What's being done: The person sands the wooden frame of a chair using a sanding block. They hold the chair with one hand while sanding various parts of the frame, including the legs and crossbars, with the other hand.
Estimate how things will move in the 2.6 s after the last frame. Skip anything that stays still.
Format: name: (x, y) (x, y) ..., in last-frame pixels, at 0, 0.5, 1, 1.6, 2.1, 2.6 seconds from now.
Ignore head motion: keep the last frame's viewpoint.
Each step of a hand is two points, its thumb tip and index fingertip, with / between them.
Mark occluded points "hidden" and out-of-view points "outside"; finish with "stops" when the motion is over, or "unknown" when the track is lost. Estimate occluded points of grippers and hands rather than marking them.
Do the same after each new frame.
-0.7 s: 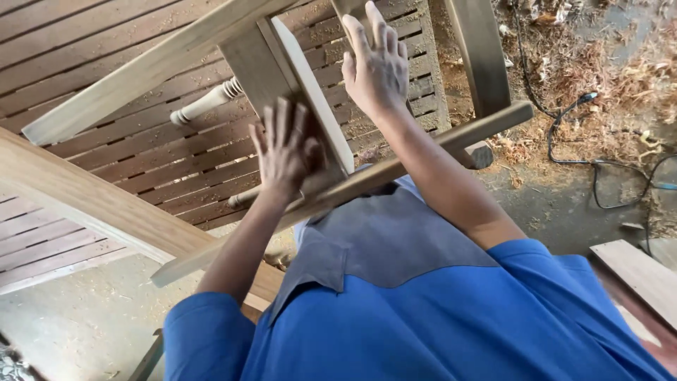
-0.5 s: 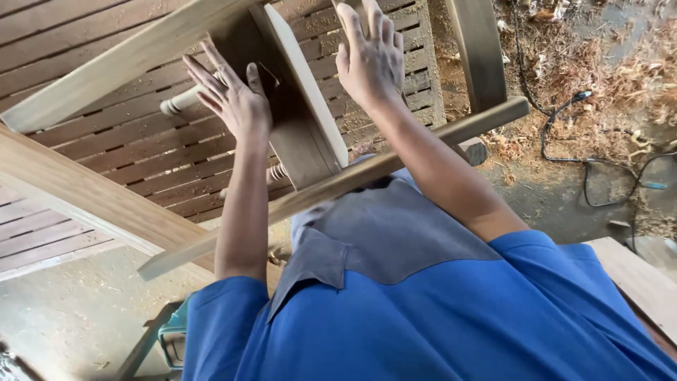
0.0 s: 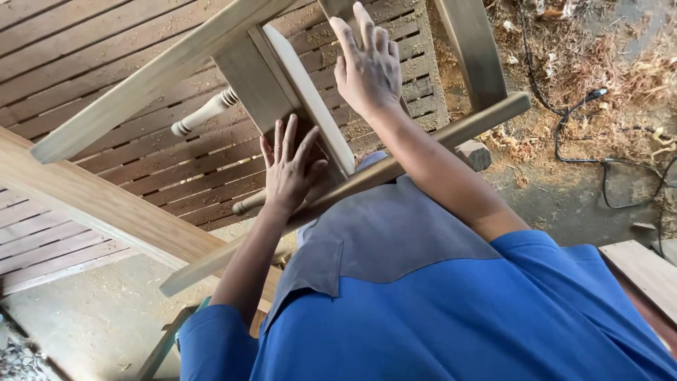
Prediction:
dark brown sanding block: (300, 150) (302, 151) (297, 153) (304, 150) (266, 115) (262, 115)
left hand: (325, 161)/(316, 128) (340, 169)/(335, 133) (341, 171)/(324, 125) (342, 156)/(306, 105) (291, 113)/(258, 89) (281, 105)/(231, 106)

